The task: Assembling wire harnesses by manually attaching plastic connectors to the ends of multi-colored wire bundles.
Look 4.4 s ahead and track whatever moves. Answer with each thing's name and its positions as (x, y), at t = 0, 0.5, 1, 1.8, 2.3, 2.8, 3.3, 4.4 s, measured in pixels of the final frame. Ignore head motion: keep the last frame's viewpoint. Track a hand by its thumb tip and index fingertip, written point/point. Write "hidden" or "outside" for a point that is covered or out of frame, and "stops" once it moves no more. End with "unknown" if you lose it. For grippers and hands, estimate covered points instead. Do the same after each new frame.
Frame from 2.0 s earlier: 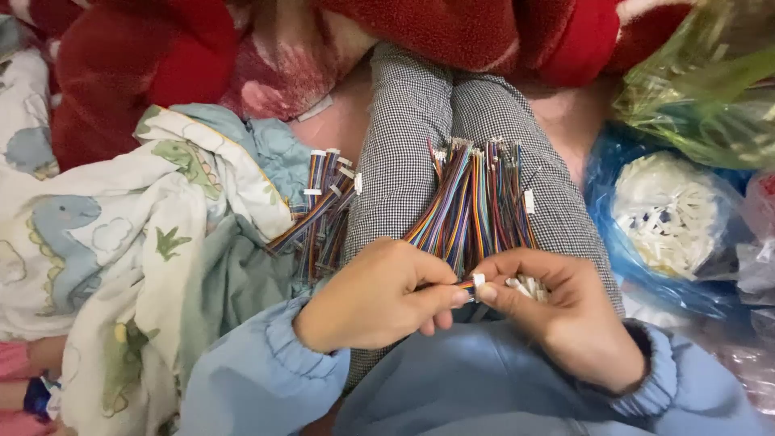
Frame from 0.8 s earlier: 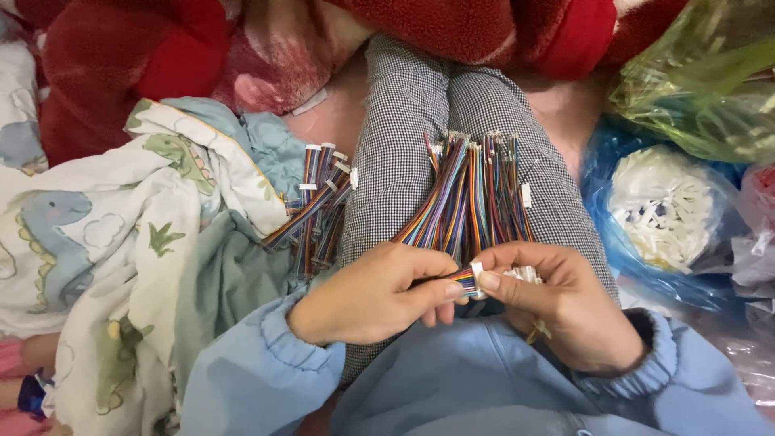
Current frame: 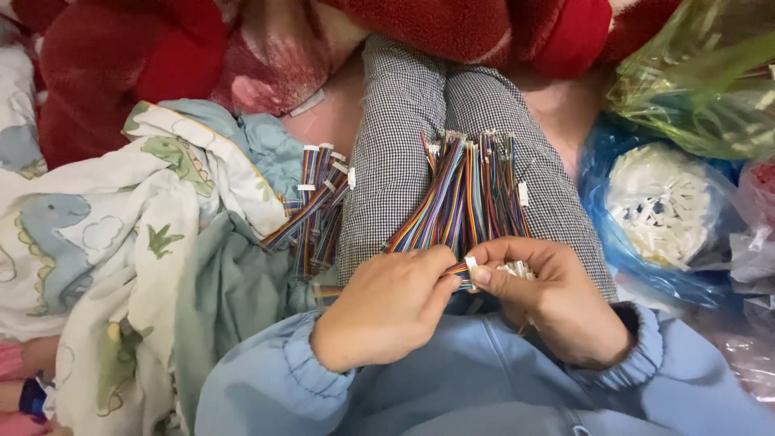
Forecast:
multi-colored wire bundle: (451, 274) (330, 179) (315, 192) stops
multi-colored wire bundle: hidden hidden hidden hidden hidden (484, 188) (484, 188) (431, 221)
handful of white plastic connectors: (516, 271) (548, 254) (539, 247) (527, 239) (546, 262) (601, 271) hidden (504, 288)
yellow rubber band: (524, 326) (553, 274) (540, 278) (523, 262) (486, 243) (532, 269) hidden hidden
left hand: (454, 279)/(437, 283) (348, 170)/(327, 137) (544, 260)/(535, 272) (516, 262)/(514, 262) (480, 239)/(482, 246) (542, 273)/(577, 234) (449, 245)/(461, 217) (408, 251)/(409, 257)
right hand: (476, 271)/(470, 270) (537, 207)/(524, 216) (541, 195)/(506, 208) (527, 205)/(500, 202) (492, 259)/(468, 250) (546, 277)/(529, 274) (739, 265)/(745, 272) (446, 296)/(431, 310)

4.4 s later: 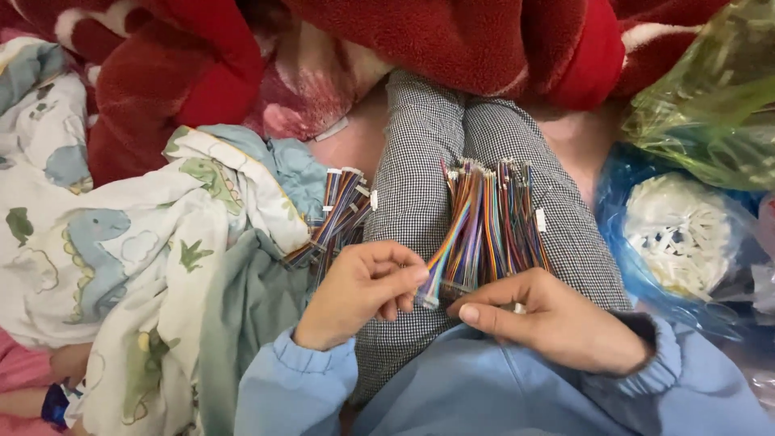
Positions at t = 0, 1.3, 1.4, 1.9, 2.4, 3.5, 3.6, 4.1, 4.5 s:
multi-colored wire bundle: (451, 245) (450, 256) (464, 250) (441, 268) (471, 326) (460, 328) (461, 326) (462, 324) (464, 330)
handful of white plastic connectors: (518, 309) (535, 323) (538, 319) (528, 330) (577, 267) (577, 279) (577, 278) (576, 281) (552, 307)
left hand: (426, 271)/(427, 278) (459, 246)/(479, 251) (490, 274)/(511, 274) (440, 201)/(460, 209) (513, 286)/(518, 304) (501, 284)/(502, 300) (497, 284)/(500, 301) (498, 284)/(498, 301) (503, 291)/(503, 310)
right hand: (463, 315)/(448, 329) (481, 334)/(515, 354) (484, 328)/(542, 344) (480, 357)/(453, 334) (509, 261)/(501, 281) (515, 265)/(528, 305) (515, 262)/(545, 308) (517, 266)/(515, 296) (521, 255)/(549, 314)

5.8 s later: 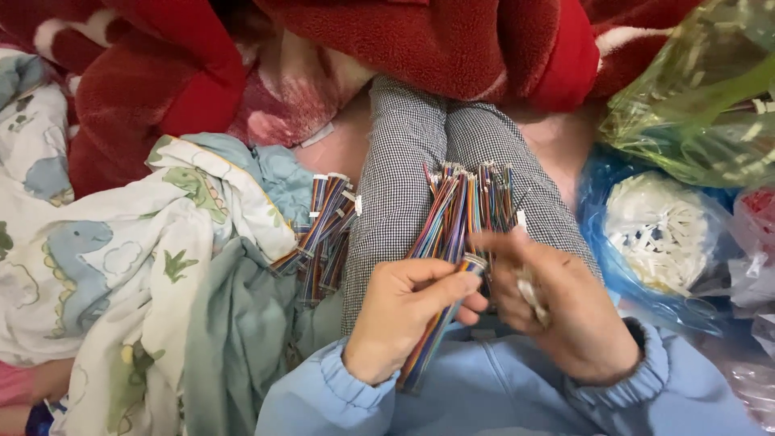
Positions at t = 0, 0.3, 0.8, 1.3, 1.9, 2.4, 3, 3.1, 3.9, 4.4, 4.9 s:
multi-colored wire bundle: (437, 325) (419, 306) (429, 335) (415, 344) (416, 337) (410, 337) (408, 341) (408, 341) (418, 334) stops
handful of white plastic connectors: (532, 294) (521, 288) (516, 305) (528, 297) (532, 295) (535, 294) (533, 300) (534, 300) (532, 299) (531, 300) (524, 315)
left hand: (476, 281)/(478, 294) (455, 266)/(465, 290) (479, 313)/(486, 325) (471, 332)/(467, 348) (470, 326)/(461, 340) (467, 326)/(455, 344) (463, 334)/(459, 349) (464, 333)/(461, 347) (468, 327)/(453, 343) (470, 329)/(457, 342) (465, 328)/(452, 347)
right hand: (516, 231)/(469, 245) (505, 281)/(472, 236) (492, 288)/(481, 282) (499, 318)/(476, 296) (492, 313)/(478, 303) (493, 312)/(484, 301) (492, 320)/(476, 304) (495, 321)/(477, 302) (486, 316)/(475, 301) (488, 317)/(477, 302) (474, 323)/(471, 316)

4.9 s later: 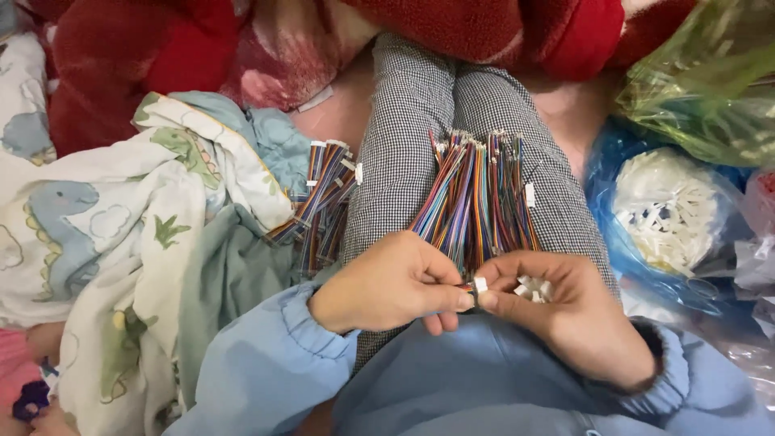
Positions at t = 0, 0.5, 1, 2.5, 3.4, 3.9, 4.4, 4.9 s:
multi-colored wire bundle: (430, 310) (429, 296) (437, 300) (451, 278) (324, 159) (306, 171) stops
multi-colored wire bundle: hidden hidden hidden hidden (426, 214) (449, 213) (448, 206) (428, 206)
handful of white plastic connectors: (533, 289) (536, 278) (534, 276) (531, 274) (567, 240) (494, 290) (523, 292) (518, 292)
left hand: (471, 301)/(456, 321) (459, 274)/(459, 292) (447, 280)/(431, 302) (471, 289)/(453, 310) (339, 163)/(317, 128) (443, 250)/(433, 263) (484, 282)/(487, 318) (477, 255)/(489, 253)
right hand: (479, 296)/(477, 290) (483, 289)/(476, 277) (484, 292)/(478, 276) (484, 280)/(479, 272) (567, 209)/(533, 220) (445, 294)/(447, 331) (475, 291)/(483, 329) (472, 285)/(477, 305)

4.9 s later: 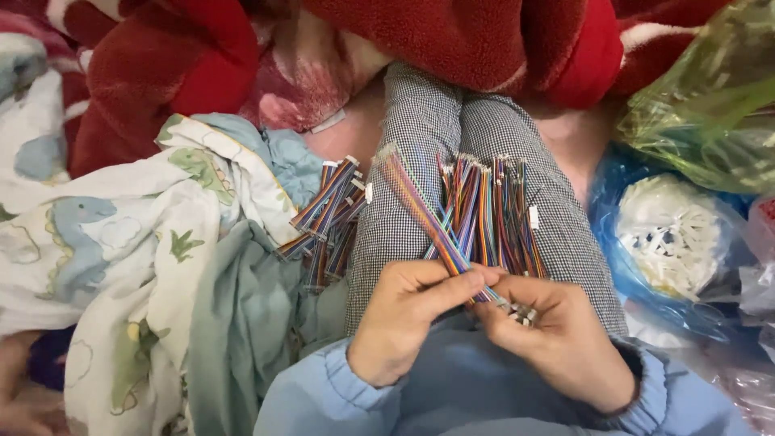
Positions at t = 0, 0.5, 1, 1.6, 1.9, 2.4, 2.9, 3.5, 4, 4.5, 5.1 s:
multi-colored wire bundle: (436, 230) (439, 243) (455, 300) (470, 324) (462, 329) (464, 330) (463, 333) (461, 338) stops
handful of white plastic connectors: (522, 315) (525, 320) hidden hidden hidden hidden hidden hidden hidden (572, 295) (572, 297)
left hand: (482, 278)/(494, 276) (442, 234)/(461, 236) (496, 261)/(503, 274) (513, 286)/(519, 301) (511, 291)/(513, 308) (510, 292)/(516, 304) (507, 296)/(510, 313) (504, 301)/(507, 317) (507, 301)/(509, 318) (496, 293)/(502, 308) (503, 303)/(508, 314)
right hand: (477, 307)/(482, 327) (482, 316)/(479, 333) (531, 247)/(490, 235) (530, 241)/(520, 296) (511, 254)/(555, 304) (513, 251)/(503, 285) (515, 263)/(514, 296) (526, 259)/(489, 269) (510, 262)/(543, 317) (517, 285)/(512, 289) (518, 275)/(542, 330)

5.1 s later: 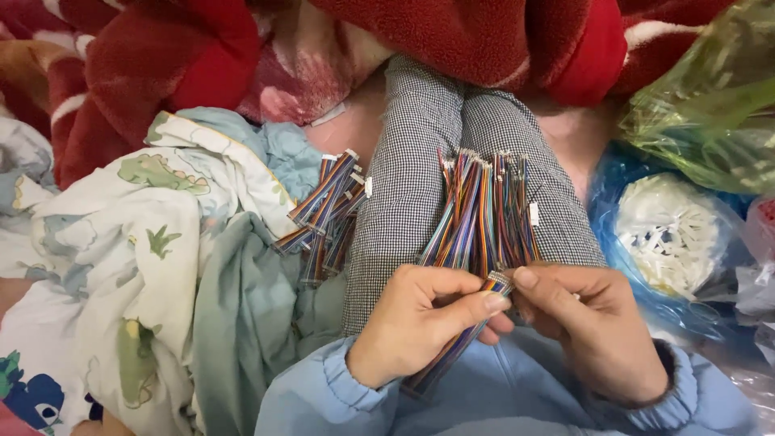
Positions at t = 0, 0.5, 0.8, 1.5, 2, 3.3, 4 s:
multi-colored wire bundle: (457, 339) (441, 297) (426, 307) (426, 313) (422, 305) stops
handful of white plastic connectors: (572, 297) (539, 287) (535, 300) (544, 310) (561, 301) (552, 294) (549, 289)
left hand: (502, 302)/(507, 313) (464, 254)/(483, 264) (467, 273)/(481, 282) (487, 300)/(492, 308) (487, 301)/(479, 314) stops
right hand: (518, 274)/(540, 329) (521, 289)/(492, 244) (518, 282)/(469, 250) (508, 292)/(481, 278) (524, 279)/(504, 272) (514, 291)/(491, 281) (501, 294)/(484, 285)

